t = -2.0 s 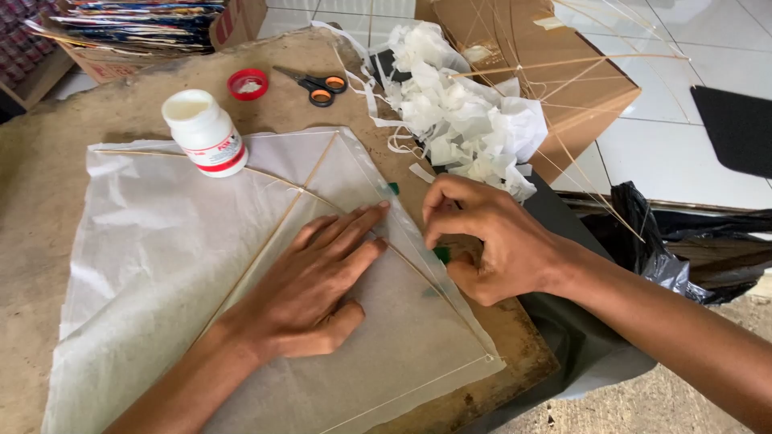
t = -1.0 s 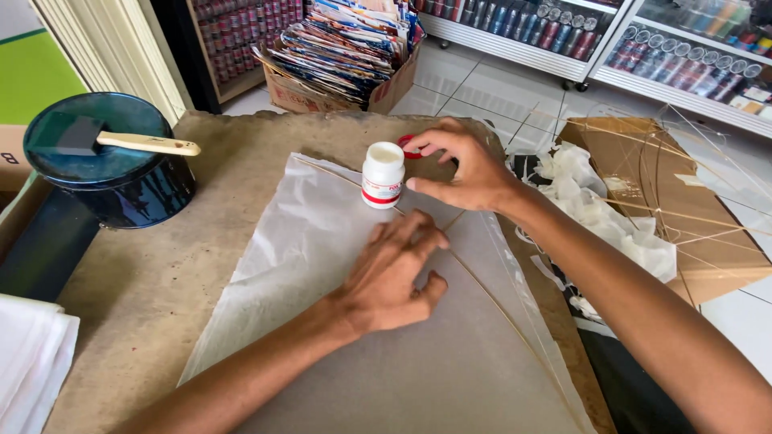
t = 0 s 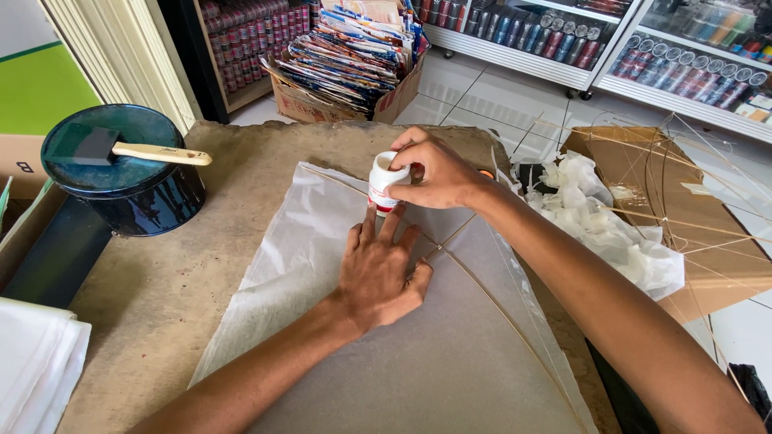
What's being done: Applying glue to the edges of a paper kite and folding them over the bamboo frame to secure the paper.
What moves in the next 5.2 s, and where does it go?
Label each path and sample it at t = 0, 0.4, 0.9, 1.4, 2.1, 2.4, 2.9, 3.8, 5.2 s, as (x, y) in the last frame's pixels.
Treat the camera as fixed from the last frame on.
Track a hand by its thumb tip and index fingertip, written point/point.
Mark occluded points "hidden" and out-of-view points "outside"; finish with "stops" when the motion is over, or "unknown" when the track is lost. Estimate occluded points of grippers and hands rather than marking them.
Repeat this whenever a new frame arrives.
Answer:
left hand: (420, 267)/(417, 237) (418, 267)/(416, 239) (450, 301)/(455, 273) (505, 399)/(532, 343) (511, 407)/(544, 349) (507, 401)/(536, 342) (494, 394)/(536, 342) (486, 391)/(534, 344) (486, 387)/(534, 344)
right hand: (394, 193)/(392, 178) (395, 192)/(391, 175) (474, 225)/(462, 186) (559, 352)/(552, 320) (559, 369)/(550, 342) (560, 373)/(543, 344) (561, 373)/(540, 343) (560, 376)/(542, 342) (586, 387)/(550, 355)

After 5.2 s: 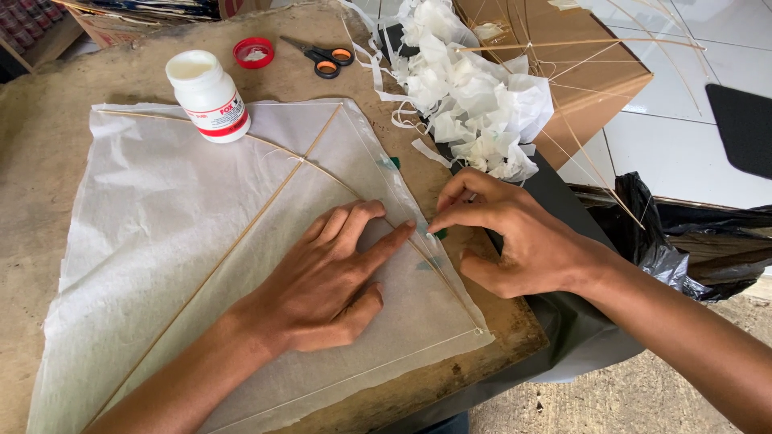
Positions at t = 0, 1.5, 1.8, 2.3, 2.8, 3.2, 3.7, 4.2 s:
left hand: (373, 290)/(412, 229) (371, 289)/(413, 227) (372, 290)/(412, 228) (372, 291)/(412, 229) (378, 292)/(413, 228) (378, 305)/(430, 248) (400, 348)/(439, 273) (394, 343)/(438, 271)
right hand: (467, 252)/(427, 234) (469, 252)/(417, 224) (474, 258)/(425, 239) (483, 266)/(435, 257) (490, 285)/(459, 288) (460, 303)/(447, 266) (460, 311)/(447, 269) (459, 310)/(444, 272)

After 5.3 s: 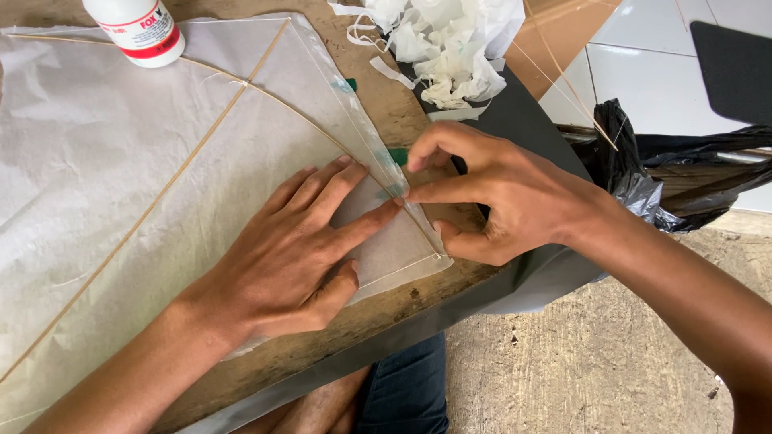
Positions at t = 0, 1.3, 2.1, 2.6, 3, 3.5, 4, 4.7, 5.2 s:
left hand: (349, 264)/(399, 205) (348, 265)/(398, 205) (350, 269)/(397, 206) (313, 224)/(347, 162) (271, 187)/(285, 112) (275, 192)/(295, 127) (278, 193)/(298, 127) (286, 203)/(299, 129) (288, 207)/(300, 131)
right hand: (442, 228)/(406, 208) (454, 215)/(410, 198) (444, 191)/(391, 155) (380, 136)/(356, 109) outside (125, 35)/outside (130, 35)/(123, 3) (130, 30)/outside (136, 34)/(121, 1)

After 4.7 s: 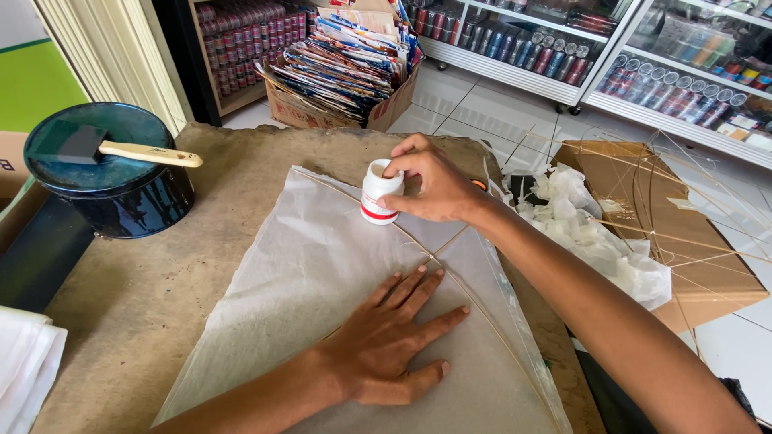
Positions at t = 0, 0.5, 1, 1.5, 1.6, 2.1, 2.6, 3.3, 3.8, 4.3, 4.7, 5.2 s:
left hand: (445, 368)/(469, 310) (445, 372)/(469, 312) (445, 372)/(469, 311) (445, 372)/(468, 312) (445, 372)/(468, 319) outside/(507, 401) outside/(523, 423) outside outside outside stops
right hand: (382, 205)/(383, 186) (381, 206)/(380, 184) (382, 207)/(382, 186) (413, 212)/(411, 182) (437, 233)/(435, 201) (544, 385)/(540, 338) outside/(554, 389) outside/(560, 426) outside/(562, 432) outside outside outside

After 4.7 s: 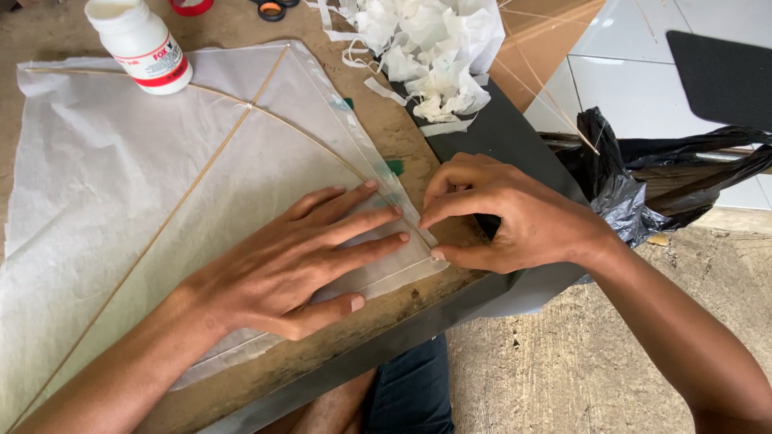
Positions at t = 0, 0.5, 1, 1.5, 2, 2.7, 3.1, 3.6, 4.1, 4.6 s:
right hand: (435, 261)/(418, 234) (464, 252)/(425, 242) (470, 251)/(423, 240) (474, 249)/(423, 243) (474, 246)/(423, 237) (475, 259)/(444, 267) (475, 260)/(436, 263) (480, 256)/(441, 268) (478, 256)/(427, 246) (462, 238)/(410, 214)

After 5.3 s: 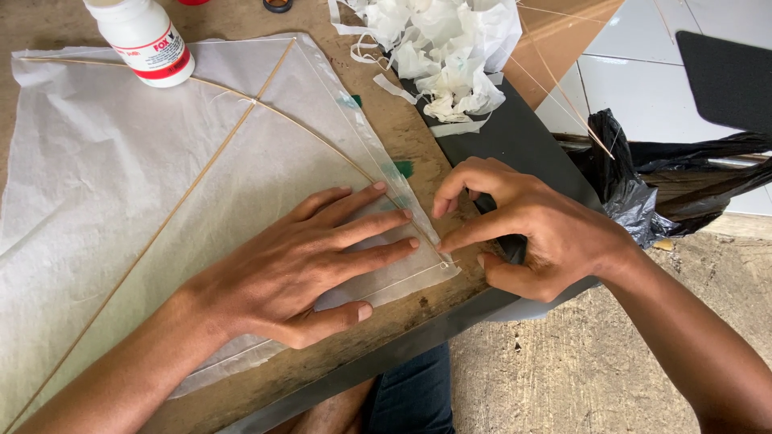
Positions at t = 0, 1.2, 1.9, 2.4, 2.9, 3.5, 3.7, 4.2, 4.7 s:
left hand: (373, 313)/(415, 250) (374, 310)/(417, 250) (374, 311)/(417, 250) (374, 310)/(417, 249) (372, 310)/(416, 248) (375, 306)/(418, 246) (376, 304)/(417, 247) (375, 298)/(418, 234) (378, 269)/(412, 238)
right hand: (488, 260)/(438, 257) (488, 275)/(457, 284) (483, 277)/(456, 290) (492, 270)/(452, 283) (485, 269)/(451, 282) (489, 272)/(452, 284) (491, 266)/(462, 277) (456, 243)/(443, 229) (448, 243)/(435, 231)

